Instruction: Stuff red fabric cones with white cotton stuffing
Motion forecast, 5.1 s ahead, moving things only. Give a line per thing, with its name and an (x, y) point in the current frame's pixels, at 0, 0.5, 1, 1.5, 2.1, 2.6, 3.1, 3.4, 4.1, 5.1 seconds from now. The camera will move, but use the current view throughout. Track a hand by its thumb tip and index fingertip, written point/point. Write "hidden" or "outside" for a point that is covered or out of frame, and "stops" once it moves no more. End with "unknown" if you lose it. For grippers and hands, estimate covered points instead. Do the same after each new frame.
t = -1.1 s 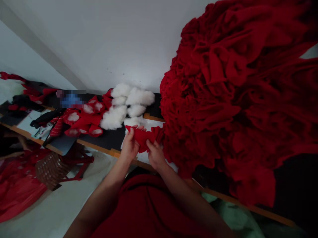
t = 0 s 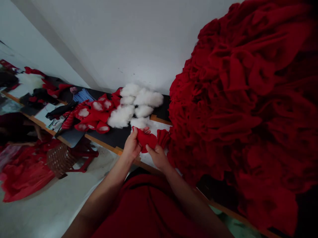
red fabric cone: (146, 139) (148, 139) (146, 136) (140, 134) (135, 147) (146, 143) (146, 143) (146, 143) (146, 143) (142, 140)
small tuft of white cotton stuffing: hidden hidden hidden hidden (138, 125) (135, 123) (141, 122) (144, 117) (151, 146) hidden
left hand: (136, 127)/(142, 131) (143, 129)/(146, 128) (140, 124)/(144, 128) (135, 127)/(140, 128) (133, 147)/(130, 143) (137, 135)/(135, 124) (141, 122)/(142, 121) (142, 122)/(140, 114) (147, 149)/(147, 146) (139, 132)/(140, 132)
right hand: (145, 144)/(143, 136) (146, 144)/(142, 136) (149, 142)/(145, 133) (143, 142)/(142, 138) (141, 138)/(137, 131) (140, 126)/(137, 123) (141, 121)/(144, 122) (149, 121)/(154, 120) (154, 148)/(154, 145) (145, 137)/(148, 135)

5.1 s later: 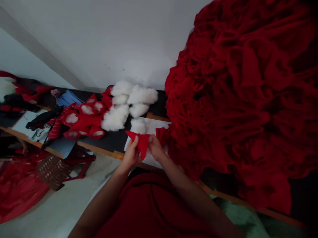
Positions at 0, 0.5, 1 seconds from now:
red fabric cone: (142, 142) (137, 138) (139, 135)
left hand: (138, 136)/(139, 135) (133, 130)/(140, 127) (138, 132)/(141, 128)
right hand: (145, 140)/(147, 137) (139, 150)/(131, 140) (142, 155)/(134, 154)

